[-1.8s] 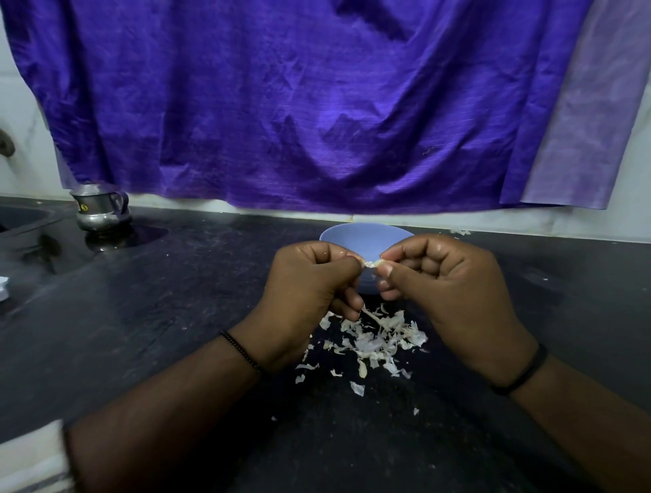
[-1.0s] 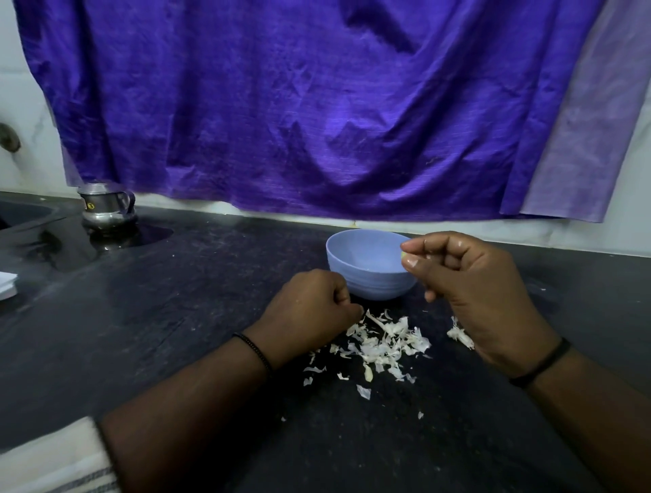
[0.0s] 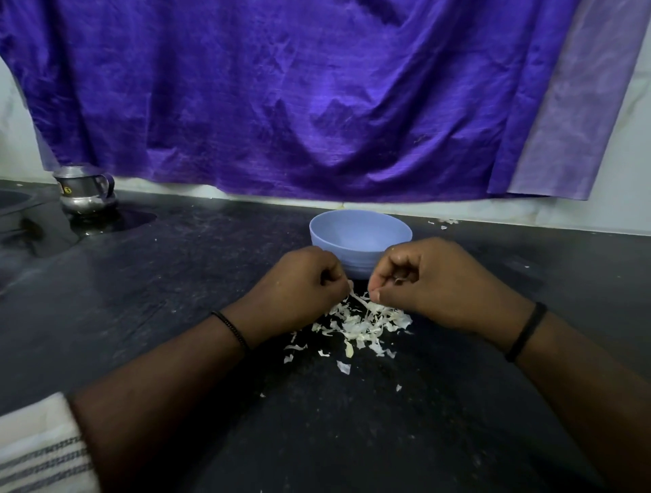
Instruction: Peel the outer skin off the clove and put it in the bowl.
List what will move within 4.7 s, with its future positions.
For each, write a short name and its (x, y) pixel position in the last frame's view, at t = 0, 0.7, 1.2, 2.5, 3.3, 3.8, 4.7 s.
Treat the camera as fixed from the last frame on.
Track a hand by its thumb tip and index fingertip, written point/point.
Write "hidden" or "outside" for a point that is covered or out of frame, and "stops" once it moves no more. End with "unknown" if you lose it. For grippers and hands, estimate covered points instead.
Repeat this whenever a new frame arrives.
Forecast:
small garlic clove: hidden (363, 281) (371, 263) (361, 263) (360, 249) (365, 258) (356, 258)
left hand: (345, 282)/(340, 290) (343, 267)/(344, 272) (368, 270)/(362, 269) (355, 263)/(354, 268) (350, 248)/(353, 272) (356, 261)/(361, 272) (348, 260)/(350, 275)
right hand: (371, 294)/(372, 293) (363, 281)/(362, 285) (373, 266)/(377, 262) (364, 263)/(361, 267) (361, 259)/(370, 241) (367, 257)/(369, 258) (360, 260)/(357, 257)

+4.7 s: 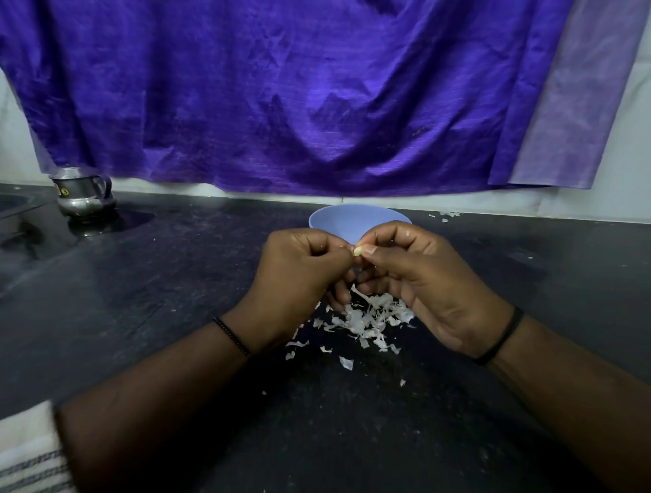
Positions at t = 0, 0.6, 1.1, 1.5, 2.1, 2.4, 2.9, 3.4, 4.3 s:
small garlic clove: (357, 251) (382, 250) hidden hidden hidden hidden hidden hidden hidden
left hand: (349, 254)/(351, 269) (349, 247)/(348, 260) (332, 259)/(343, 259) (332, 258)/(331, 270) (343, 276)/(344, 282) (344, 271)/(343, 277) (342, 272)/(343, 279) (345, 274)/(345, 281) (324, 268)/(321, 275)
right hand: (361, 254)/(357, 251) (385, 247)/(386, 244) (370, 207)/(374, 208) (375, 218)/(376, 221) (355, 331)/(351, 314) (376, 296)/(370, 304) (375, 320)/(364, 310) (385, 293)/(386, 292) (395, 332)/(394, 309)

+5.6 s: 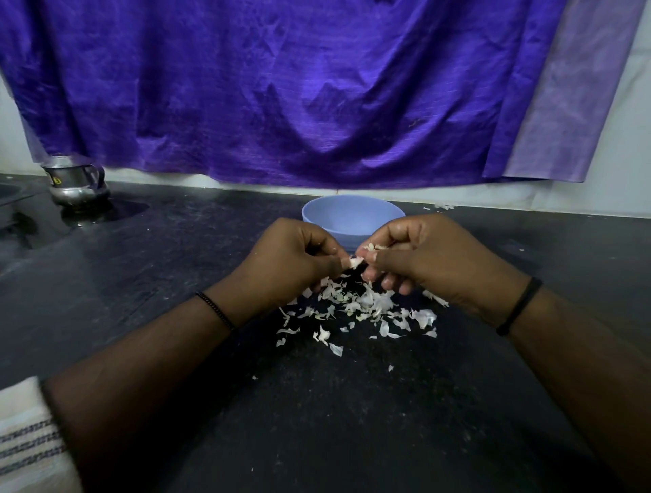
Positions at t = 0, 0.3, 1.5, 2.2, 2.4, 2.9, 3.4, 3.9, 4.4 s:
pale garlic clove: (356, 261) (343, 250) (352, 253) (351, 252) (350, 252) (349, 251) (358, 229) (359, 229) (350, 235)
left hand: (348, 261)/(342, 265) (338, 247)/(329, 256) (344, 251)/(344, 261) (348, 259)/(337, 264) (347, 258)/(334, 267) (347, 250)/(341, 264) (339, 239)/(334, 253) (339, 225)/(338, 239) (348, 244)/(346, 233)
right hand: (362, 255)/(361, 260) (365, 283)/(362, 282) (361, 251)/(361, 263) (356, 250)/(362, 267) (355, 249)/(360, 266) (354, 244)/(355, 269) (363, 229)/(342, 237) (364, 239)/(354, 225) (354, 244)/(360, 244)

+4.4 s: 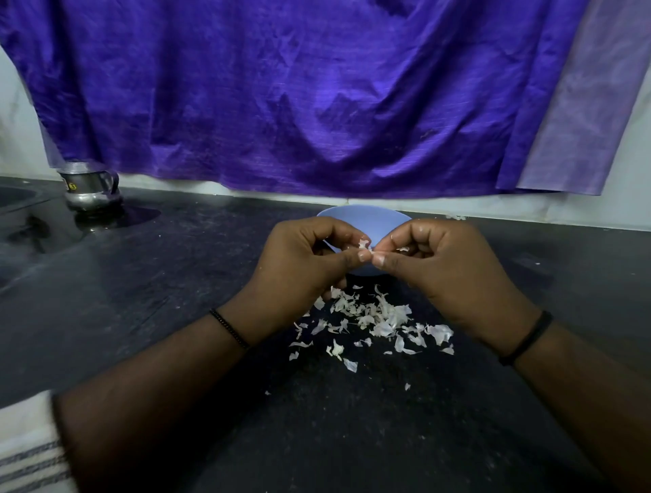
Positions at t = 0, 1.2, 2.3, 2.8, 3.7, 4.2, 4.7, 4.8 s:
left hand: (364, 256)/(361, 245) (364, 249)/(369, 245) (363, 248)/(363, 250) (363, 243)/(360, 251) (356, 232)/(353, 247) (366, 243)/(369, 235) (356, 244)/(359, 269) (364, 247)/(363, 270)
right hand: (371, 256)/(377, 256) (379, 240)/(373, 252) (375, 242)/(377, 252) (373, 241)/(376, 250) (380, 238)/(377, 243) (381, 234)/(374, 235) (371, 247)/(363, 241) (374, 245)/(366, 242)

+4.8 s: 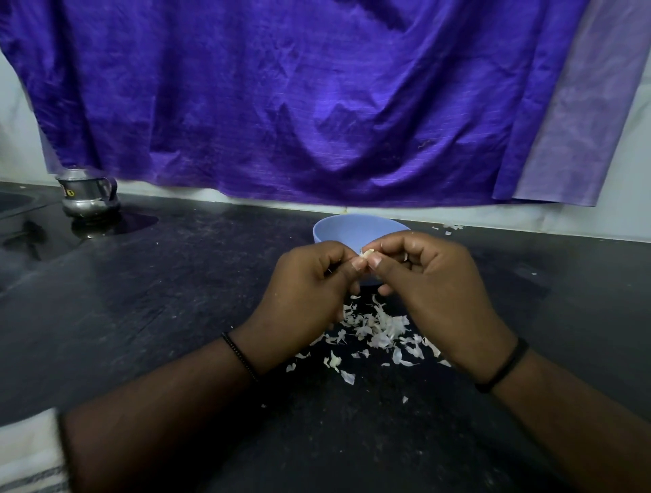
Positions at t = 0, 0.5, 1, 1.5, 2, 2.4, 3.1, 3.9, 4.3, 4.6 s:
pale garlic clove: (367, 253) (373, 254) (365, 261) (365, 267) hidden hidden hidden (365, 246) (359, 246) (364, 236)
left hand: (362, 258)/(360, 281) (366, 256)/(361, 240) (360, 262)/(352, 251) (351, 260)/(351, 259) (352, 265)/(367, 259) (340, 266)/(367, 262) (337, 260)/(362, 250) (355, 244)/(359, 246) (350, 242)/(347, 242) (351, 236)/(346, 238)
right hand: (372, 256)/(364, 253) (371, 258)/(373, 254) (367, 258)/(363, 270) (361, 266)/(362, 278) (362, 273)/(361, 283) (362, 276)/(359, 283) (363, 255)/(359, 265) (373, 240)/(369, 246) (363, 249)/(358, 252) (367, 246)/(355, 245)

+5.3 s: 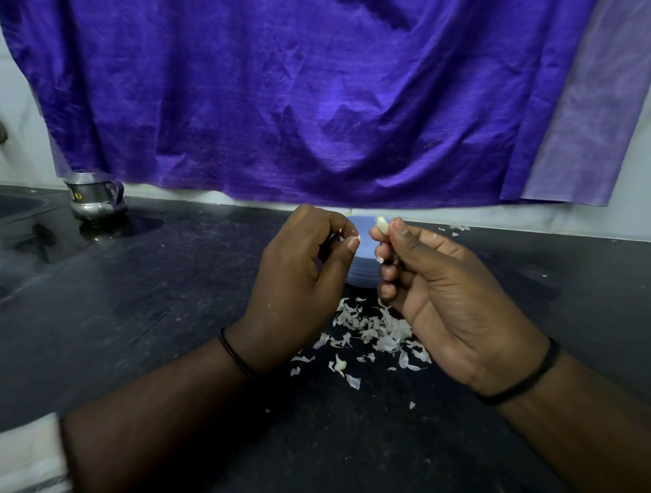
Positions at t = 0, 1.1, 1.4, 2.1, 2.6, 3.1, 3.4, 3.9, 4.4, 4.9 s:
pale garlic clove: (382, 225) (372, 242) (372, 245) (371, 242) (372, 246) (371, 241) (375, 240) (381, 233) (374, 240) (369, 247)
left hand: (346, 236)/(349, 237) (365, 246)/(369, 249) (366, 247)/(370, 247) (362, 246)/(365, 252) (359, 251)/(365, 256) (362, 249)/(367, 257) (361, 251)/(367, 256) (368, 244)/(368, 249) (366, 244)/(369, 245) (362, 250)/(364, 256)
right hand: (386, 226)/(368, 233) (377, 242)/(376, 251) (374, 245)/(373, 254) (380, 239)/(369, 253) (380, 241)/(374, 232) (377, 245)/(374, 232) (384, 243)/(375, 229) (389, 235)/(386, 222) (382, 245)/(379, 233) (375, 251)/(370, 240)

